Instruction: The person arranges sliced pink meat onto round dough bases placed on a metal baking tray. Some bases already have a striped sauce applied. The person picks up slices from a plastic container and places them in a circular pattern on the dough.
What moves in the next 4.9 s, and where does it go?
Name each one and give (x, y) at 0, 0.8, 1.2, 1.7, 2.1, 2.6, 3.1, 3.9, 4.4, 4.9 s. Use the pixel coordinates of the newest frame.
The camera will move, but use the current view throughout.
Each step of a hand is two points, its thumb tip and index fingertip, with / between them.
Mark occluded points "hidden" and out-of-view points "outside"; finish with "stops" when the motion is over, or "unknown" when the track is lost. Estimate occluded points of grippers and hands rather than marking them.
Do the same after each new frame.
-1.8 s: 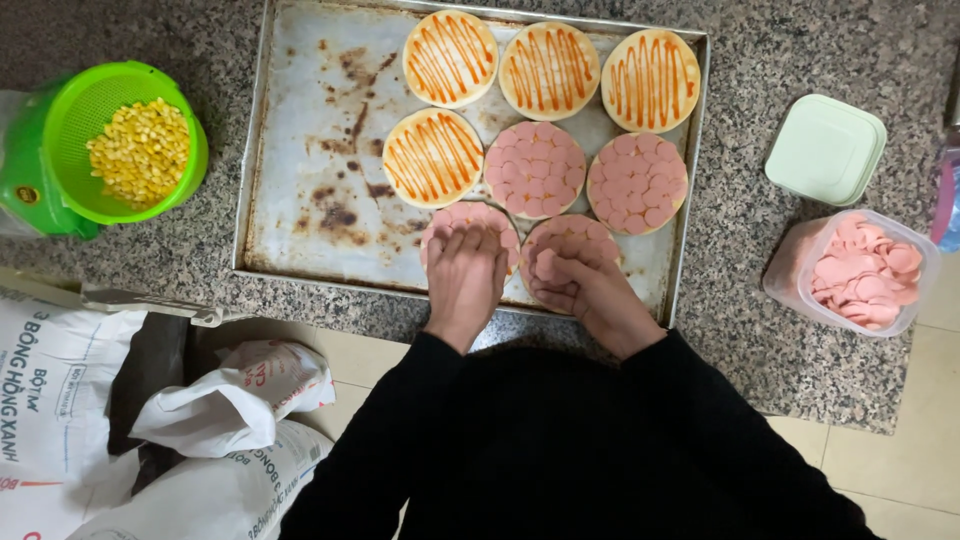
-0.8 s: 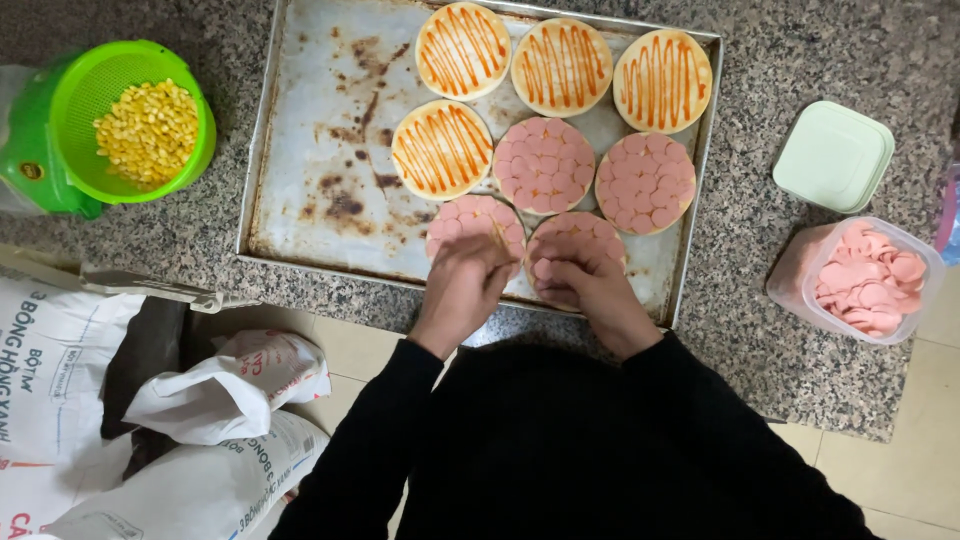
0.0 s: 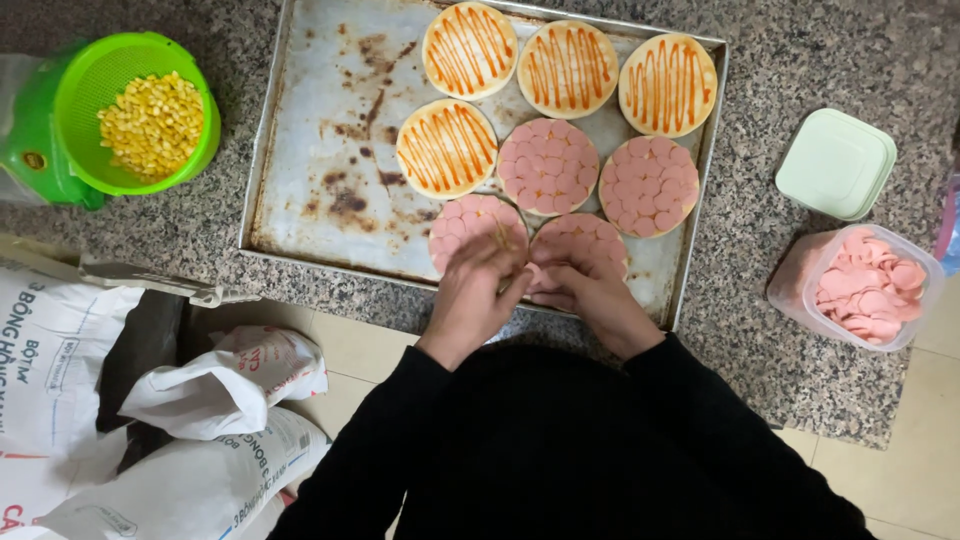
left hand: (534, 275)/(521, 272) (497, 279)/(487, 275) (493, 281)/(482, 273) (529, 272)/(528, 257) (533, 276)/(526, 281) (495, 226)/(493, 220) (500, 228)/(492, 211) (488, 240)/(491, 238) (499, 244)/(489, 225) (536, 265)/(529, 256)
right hand: (544, 272)/(535, 255) (545, 274)/(535, 248) (540, 267)/(532, 249) (558, 243)/(534, 267) (543, 254)/(535, 266) (545, 259)/(541, 252) (543, 265)/(538, 253) (553, 257)/(546, 249) (548, 256)/(543, 250) (539, 267)/(537, 258)

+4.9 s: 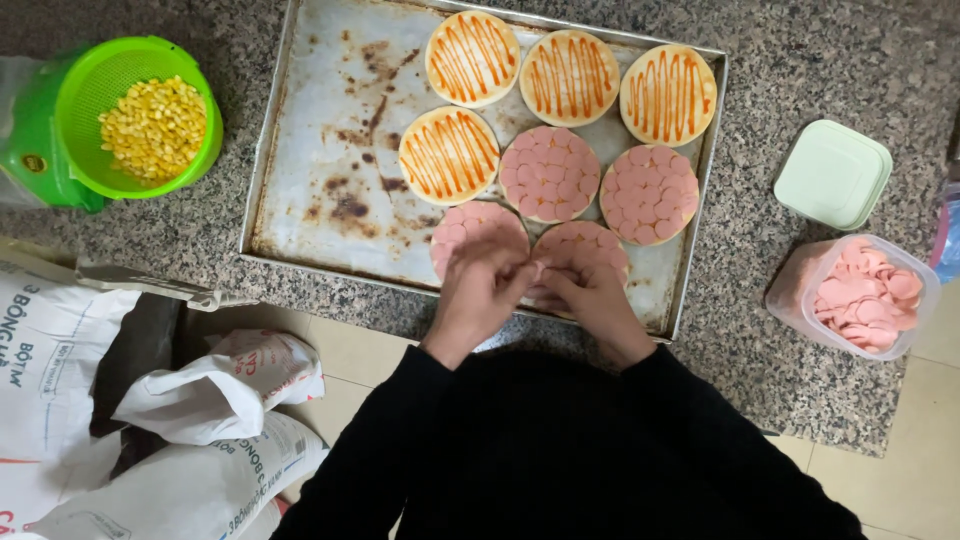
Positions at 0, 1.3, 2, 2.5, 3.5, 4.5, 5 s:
left hand: (539, 272)/(532, 262) (471, 258)/(470, 235) (414, 272)/(429, 261) (498, 317)/(509, 304) (839, 358)/(846, 337) (843, 363)/(845, 336) (847, 357)/(853, 331)
right hand: (541, 273)/(539, 264) (547, 270)/(538, 269) (588, 267)/(570, 264) (746, 278)/(725, 271) (892, 334)/(907, 297) (914, 310)/(904, 285) (914, 285)/(913, 271)

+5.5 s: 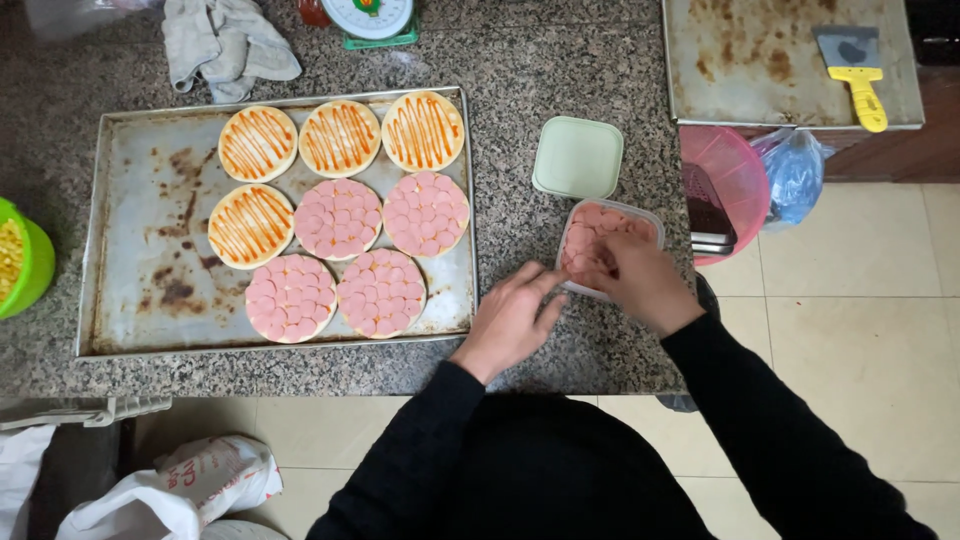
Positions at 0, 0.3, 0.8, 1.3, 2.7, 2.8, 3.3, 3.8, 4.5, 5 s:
large handful of pink meat slices: (619, 243) (617, 246) (578, 241) (356, 270) (268, 206) (269, 207) (275, 209) (261, 216) (253, 212) (262, 213)
left hand: (563, 305)/(569, 282) (553, 303)/(560, 280) (509, 295)/(519, 275) (334, 264)/(330, 241) (230, 177)/(221, 188) (234, 177)/(222, 189) (235, 179)/(225, 188) (223, 190)/(231, 201) (229, 195)/(223, 202) (228, 195)/(217, 203)
right hand: (585, 272)/(597, 256) (610, 242)/(614, 236) (583, 219)/(565, 215) (356, 265)/(352, 242) (263, 204)/(267, 198) (265, 206)/(268, 200) (272, 205)/(275, 207) (245, 201)/(255, 201) (244, 203)/(249, 192) (261, 189)/(259, 196)

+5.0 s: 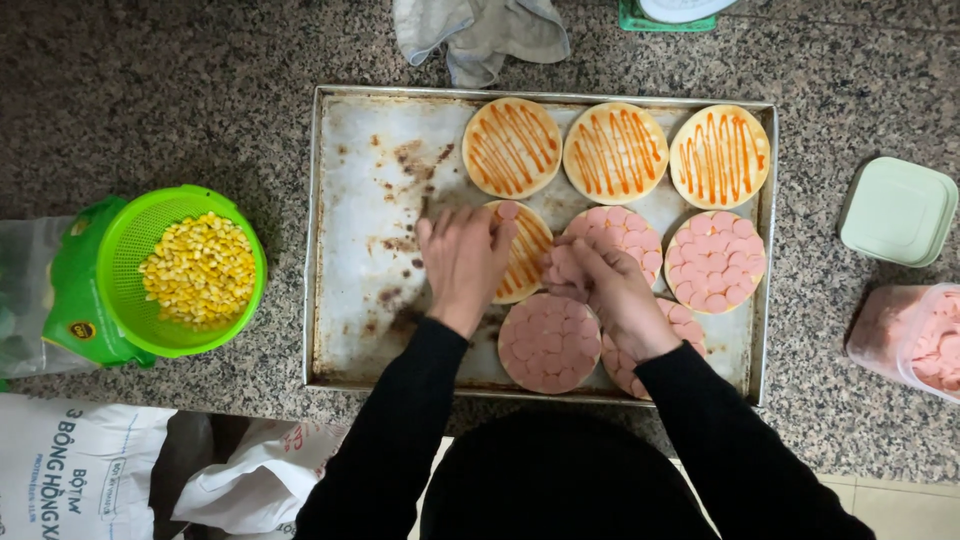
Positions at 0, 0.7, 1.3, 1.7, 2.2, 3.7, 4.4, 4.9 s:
large handful of pink meat slices: (564, 266) (565, 280) (556, 289) (548, 296) (555, 286) (563, 300) (561, 292) (560, 292)
left hand: (506, 230)/(490, 238) (555, 275)/(554, 268) (547, 286)/(551, 281) (540, 272)/(536, 272) (484, 253)/(479, 251) (558, 297)/(548, 295) (507, 274)/(496, 274) (503, 269)/(488, 274)
right hand: (573, 239)/(554, 239) (566, 251)/(548, 230) (563, 260)/(548, 248) (540, 272)/(538, 271) (552, 278)/(542, 262) (552, 268)/(546, 266) (562, 264)/(560, 266) (567, 263)/(570, 266)

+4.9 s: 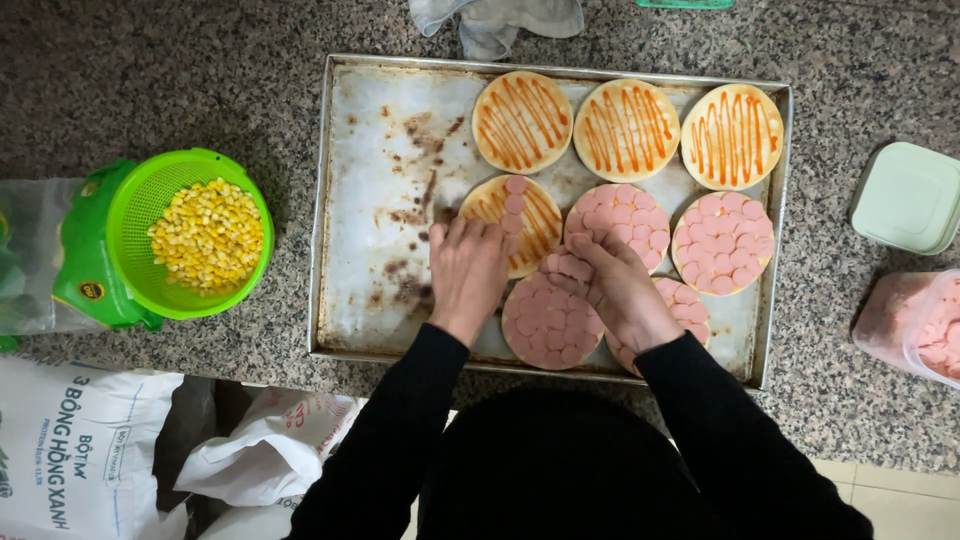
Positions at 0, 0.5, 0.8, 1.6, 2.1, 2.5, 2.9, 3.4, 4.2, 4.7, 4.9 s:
large handful of pink meat slices: (567, 267) (562, 274) (564, 272) (569, 277) (562, 269) (554, 268) (557, 269) (570, 255) (561, 251) (552, 256) (553, 253)
round pink meat slice: hidden hidden hidden hidden hidden hidden (545, 252) hidden hidden (493, 184) (493, 184)
left hand: (511, 243)/(495, 247) (548, 267)/(541, 263) (505, 255)/(500, 255) (505, 267)/(495, 269) (542, 263)/(531, 254) (546, 260)/(538, 248) (548, 255)/(534, 256) (482, 184)/(475, 189) (502, 185)/(483, 193) (529, 229)/(520, 226) (452, 195)/(447, 198)
right hand: (575, 238)/(577, 241) (563, 247)/(567, 246) (564, 246)/(566, 248) (574, 244)/(575, 248) (570, 238)/(568, 240) (567, 237)/(565, 238) (563, 234)/(565, 238) (569, 219)/(564, 230) (561, 232)/(547, 227) (537, 238)/(529, 234) (543, 233)/(534, 227)

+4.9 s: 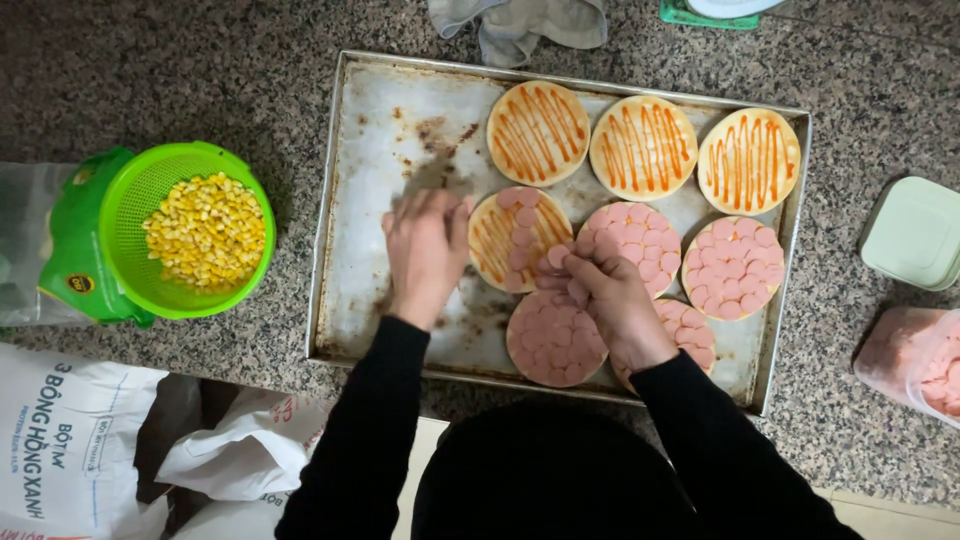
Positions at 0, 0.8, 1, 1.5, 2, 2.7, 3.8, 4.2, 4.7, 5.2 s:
large handful of pink meat slices: (569, 276) (572, 277) (572, 277) (562, 288) (561, 290) (563, 289) (555, 281) (546, 290) (562, 282) (565, 283)
left hand: (467, 208)/(461, 211) (493, 210)/(476, 218) (492, 208)/(474, 213) (531, 267)/(547, 255) (523, 258)/(536, 254) (500, 255)/(499, 255) (482, 233)/(470, 248) (529, 280)/(525, 278) (470, 251)/(468, 253) (472, 249)/(464, 252)
right hand: (560, 255)/(551, 248) (569, 260)/(557, 254) (569, 257)/(558, 251) (553, 258)/(539, 258) (549, 265)/(539, 263) (561, 256)/(549, 268) (553, 271)/(547, 254) (541, 279)/(535, 258) (561, 265)/(548, 269) (569, 260)/(554, 262)

